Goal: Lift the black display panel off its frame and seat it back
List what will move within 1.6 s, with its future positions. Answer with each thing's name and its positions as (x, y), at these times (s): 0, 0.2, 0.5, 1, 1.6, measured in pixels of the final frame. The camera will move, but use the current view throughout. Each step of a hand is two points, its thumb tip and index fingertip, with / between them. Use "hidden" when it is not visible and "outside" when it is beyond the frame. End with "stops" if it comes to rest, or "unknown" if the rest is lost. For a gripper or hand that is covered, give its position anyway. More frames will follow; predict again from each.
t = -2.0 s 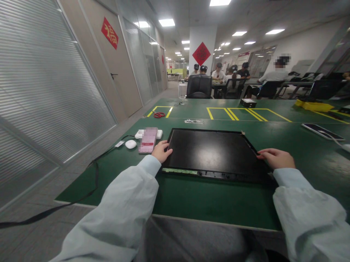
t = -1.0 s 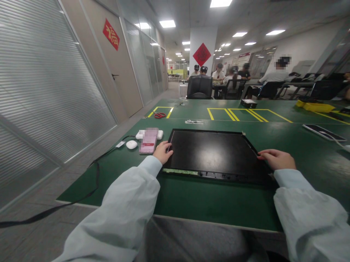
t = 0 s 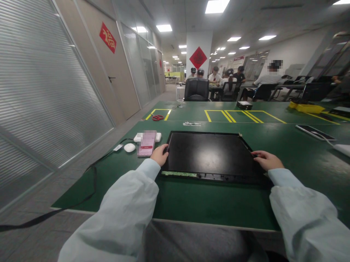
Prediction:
left hand: (166, 154)/(169, 146) (165, 155)/(169, 147) (167, 154)/(170, 144) (169, 149)/(168, 143) (170, 148)/(166, 140)

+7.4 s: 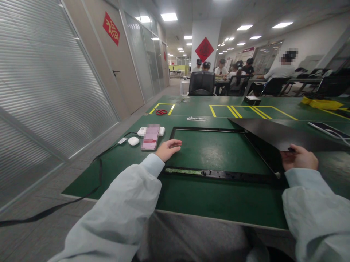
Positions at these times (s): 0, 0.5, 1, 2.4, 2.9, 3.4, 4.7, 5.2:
black display panel: hidden (244, 131) (221, 137) (217, 138) (218, 141) (215, 140) (212, 142) (215, 146)
left hand: (182, 150)/(181, 144) (174, 135)/(173, 135) (173, 139)/(176, 131) (176, 150)/(170, 139) (176, 151)/(175, 135) (174, 145)/(172, 131) (172, 140)/(173, 131) (177, 146)/(175, 139)

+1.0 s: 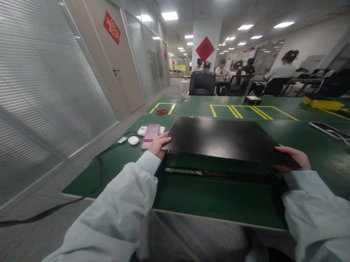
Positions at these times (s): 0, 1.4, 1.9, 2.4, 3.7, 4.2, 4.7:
black display panel: (221, 137) (217, 138) (217, 140) (215, 140) (211, 142) (214, 145) (212, 144)
left hand: (173, 139)/(176, 131) (175, 149)/(170, 138) (175, 151)/(174, 134) (173, 145)/(171, 130) (172, 140)/(172, 130) (176, 146)/(174, 138) (171, 141)/(170, 134)
right hand: (273, 149)/(274, 142) (264, 151)/(264, 145) (260, 152)/(265, 146) (262, 152)/(263, 146) (259, 150)/(259, 149) unknown

